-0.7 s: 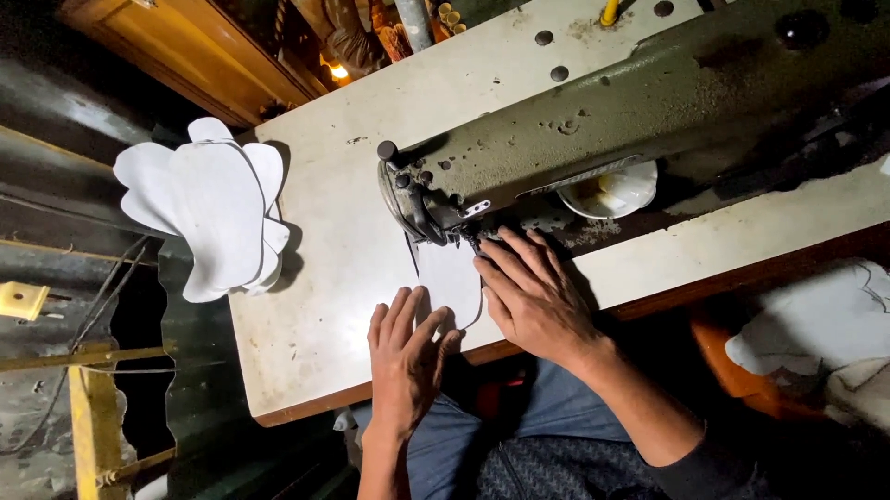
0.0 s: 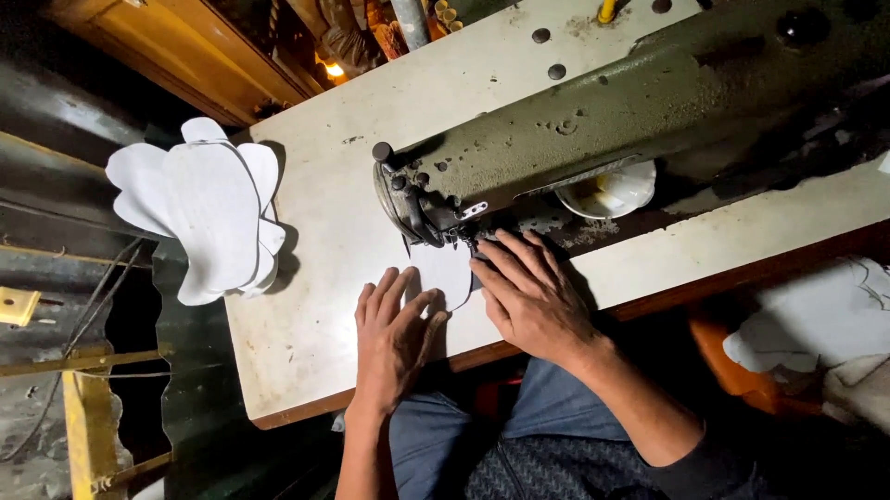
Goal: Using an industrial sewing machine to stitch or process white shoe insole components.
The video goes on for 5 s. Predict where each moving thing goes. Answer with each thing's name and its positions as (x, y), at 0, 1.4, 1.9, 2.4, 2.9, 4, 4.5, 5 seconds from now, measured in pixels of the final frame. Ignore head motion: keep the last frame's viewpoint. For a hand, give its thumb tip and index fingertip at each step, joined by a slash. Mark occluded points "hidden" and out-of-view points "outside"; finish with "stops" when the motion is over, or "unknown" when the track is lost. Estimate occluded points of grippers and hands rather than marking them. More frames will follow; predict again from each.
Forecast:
white shoe insole: (439, 261) (431, 253) (402, 239) (422, 283) (451, 293) (465, 275) (461, 271) (457, 272)
left hand: (440, 316)/(433, 294) (441, 287)/(417, 245) (456, 283)/(427, 253) (458, 302)/(431, 272) (486, 354)/(455, 311) (497, 364)/(481, 329) (499, 348)/(478, 321) (493, 333)/(474, 310)
right hand: (486, 288)/(473, 261) (466, 301)/(464, 260) (465, 302)/(465, 256) (466, 303)/(472, 257) (474, 295)/(476, 251) (494, 282)/(485, 252) stops

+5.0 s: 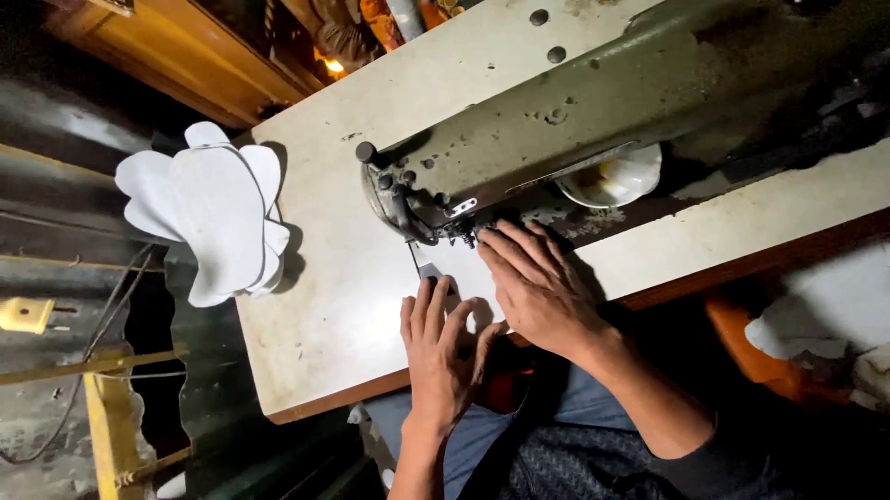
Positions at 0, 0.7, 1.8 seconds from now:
left hand: (494, 326)/(475, 302) (480, 313)/(455, 281) (461, 289)/(428, 248)

